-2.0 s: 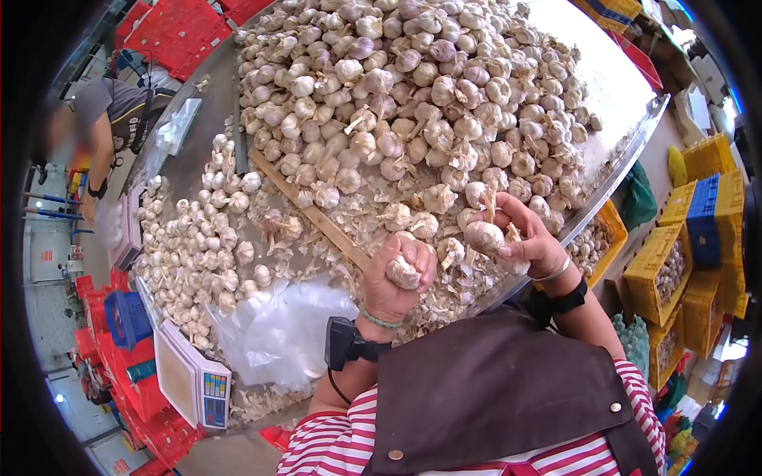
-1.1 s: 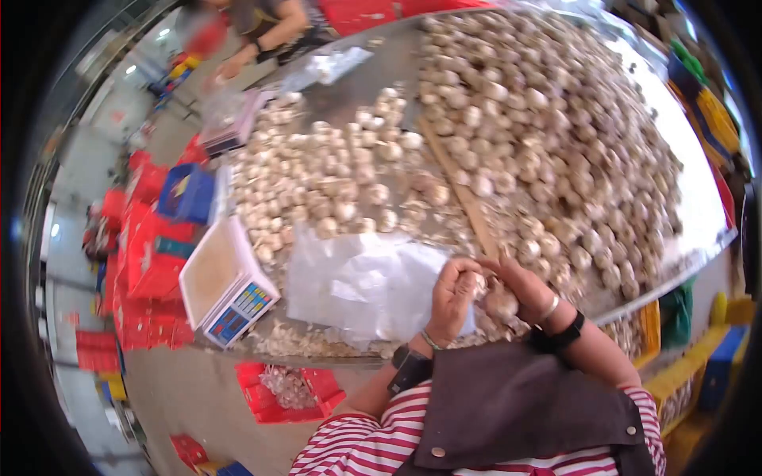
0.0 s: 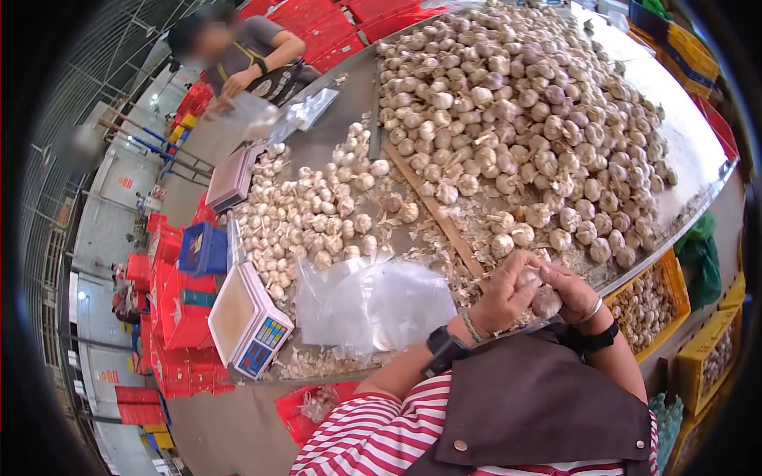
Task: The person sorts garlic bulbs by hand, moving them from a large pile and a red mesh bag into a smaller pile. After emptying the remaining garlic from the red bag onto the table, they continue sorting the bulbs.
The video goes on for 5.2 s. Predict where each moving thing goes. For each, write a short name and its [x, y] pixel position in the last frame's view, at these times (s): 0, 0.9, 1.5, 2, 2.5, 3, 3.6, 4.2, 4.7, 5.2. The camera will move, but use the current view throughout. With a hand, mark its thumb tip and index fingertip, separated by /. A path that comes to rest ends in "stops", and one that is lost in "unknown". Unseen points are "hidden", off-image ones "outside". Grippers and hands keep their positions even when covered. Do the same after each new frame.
purplish garlic bulb: [545, 302] [662, 322] hidden hidden hidden hidden hidden hidden hidden hidden
garlic bulb: [502, 245] [497, 245] [515, 250] [511, 252] [512, 281] hidden hidden [496, 290] hidden hidden
white garlic bulb with stem: hidden hidden [616, 240] [589, 230] [579, 234] [562, 234] [558, 240] [494, 258] hidden hidden
garlic bulb: hidden hidden hidden hidden hidden [474, 181] [474, 181] [474, 181] [474, 181] [480, 196]
left hand: [531, 278]/[537, 263] [515, 277]/[510, 252] [533, 255]/[517, 240] [518, 225]/[530, 232] [524, 248]/[531, 263] [550, 227]/[562, 220] [555, 254]/[551, 222] [486, 243]/[517, 250] [479, 194]/[473, 184] [491, 193]/[490, 185]
right hand: [546, 268]/[526, 263] [678, 311]/[672, 304] [632, 243]/[609, 225] [605, 214]/[585, 223] [590, 216]/[572, 230] [566, 251]/[554, 239] [574, 249]/[568, 219] [559, 240]/[558, 216] [608, 243]/[609, 237] [612, 247]/[610, 232]

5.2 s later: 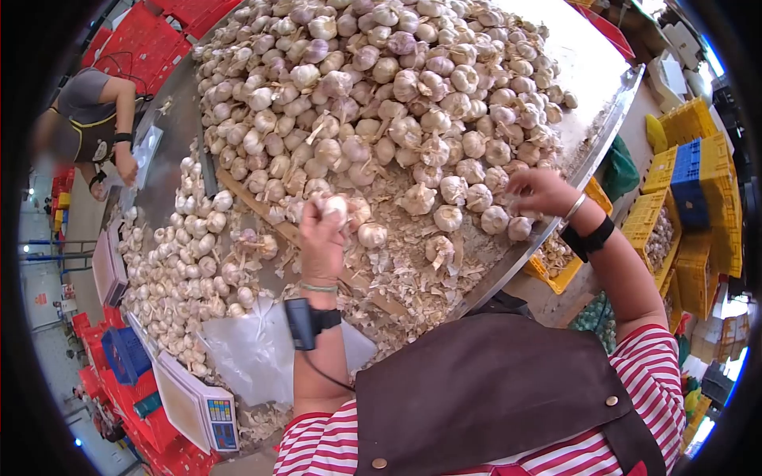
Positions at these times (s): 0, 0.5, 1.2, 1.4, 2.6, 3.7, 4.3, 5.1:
garlic bulb: [373, 234] [365, 233] [338, 330] hidden hidden hidden hidden hidden
garlic bulb: hidden hidden [373, 242] [339, 292] hidden hidden hidden hidden
left hand: [342, 210]/[339, 198] [373, 242]/[365, 218] [334, 303]/[340, 281] [343, 307]/[332, 284] [273, 247]/[260, 231] [457, 164]/[451, 134] [411, 228]/[399, 208] [440, 201]/[430, 184]
right hand: [516, 210]/[509, 192] [505, 219]/[494, 203] [381, 262]/[371, 215] [321, 306]/[297, 247] [523, 226]/[509, 218] [514, 131]/[523, 94] [473, 192]/[467, 164] [501, 191]/[492, 175]

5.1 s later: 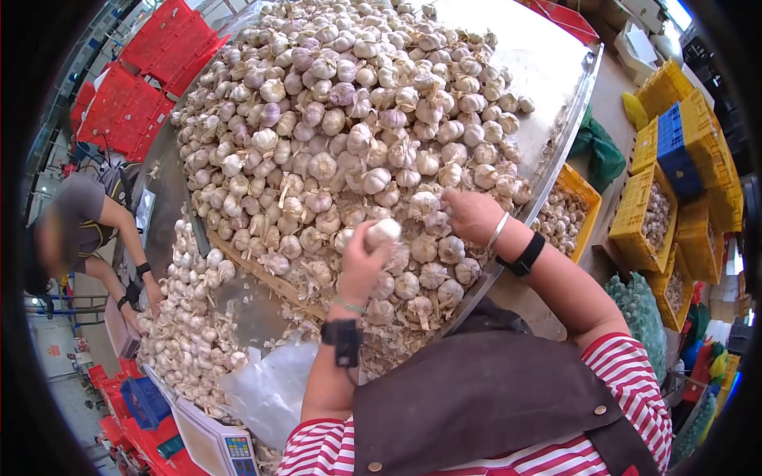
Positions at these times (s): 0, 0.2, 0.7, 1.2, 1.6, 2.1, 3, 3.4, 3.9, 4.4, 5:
white garlic bulb: [382, 233] [345, 285] [385, 330] hidden hidden hidden hidden hidden hidden hidden hidden
garlic bulb: hidden hidden hidden hidden hidden [377, 287] [377, 287] [384, 285] [315, 297] [457, 263] hidden
garlic bulb: hidden hidden hidden hidden hidden hidden hidden hidden [374, 218] [497, 260] [588, 233]
left hand: [393, 241]/[385, 225] [327, 272]/[338, 270] [348, 288]/[402, 281] [199, 306]/[186, 307] [428, 258]/[428, 240] [290, 292]/[307, 302] [191, 341]/[185, 342] [394, 293]/[379, 273] [299, 305]/[305, 283] [470, 284]/[460, 253] [436, 320]/[434, 305]
right hand: [458, 217]/[448, 203] [421, 213]/[414, 192] [391, 288]/[383, 251] [454, 256]/[450, 241] [484, 200]/[454, 187] [432, 230]/[430, 220] [431, 283]/[419, 269] [383, 229]/[383, 211] [374, 231]/[373, 205] [521, 245]/[476, 244] [613, 233]/[597, 224]

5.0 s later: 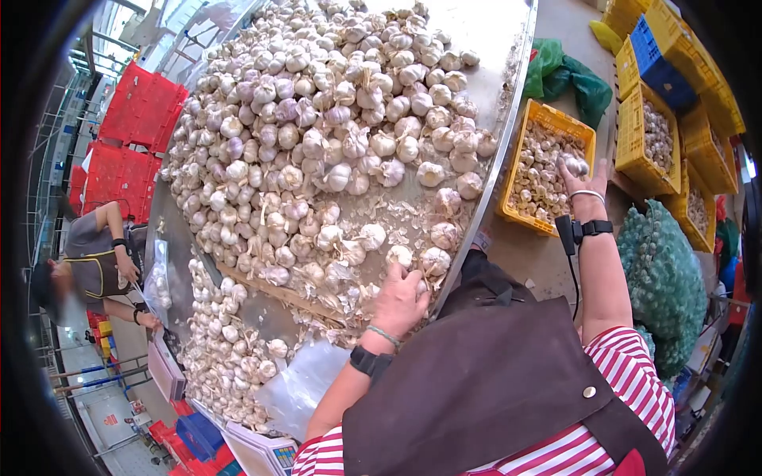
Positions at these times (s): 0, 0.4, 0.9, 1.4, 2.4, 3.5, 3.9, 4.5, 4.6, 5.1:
white garlic bulb: [418, 287] [361, 276] hidden hidden hidden hidden hidden hidden hidden hidden
garlic bulb: hidden hidden [398, 259] [334, 307] hidden hidden hidden hidden hidden hidden
garlic bulb: hidden hidden hidden hidden hidden [339, 241] [331, 324] hidden hidden hidden
left hand: [426, 293]/[421, 279] [363, 261]/[369, 257] [404, 265]/[399, 247] [308, 303]/[339, 286] [301, 288]/[302, 278] [402, 302]/[399, 279] [340, 310]/[368, 286] [210, 382]/[211, 374] [231, 341]/[231, 337] [302, 258]/[294, 255]
right hand: [601, 159]/[583, 155] [463, 192]/[455, 180] [460, 200]/[456, 189] [339, 298]/[323, 266] [306, 212]/[304, 214] [340, 234]/[333, 226] [348, 330]/[320, 305] [353, 254]/[333, 236] [348, 261]/[332, 246] [326, 202]/[332, 198]

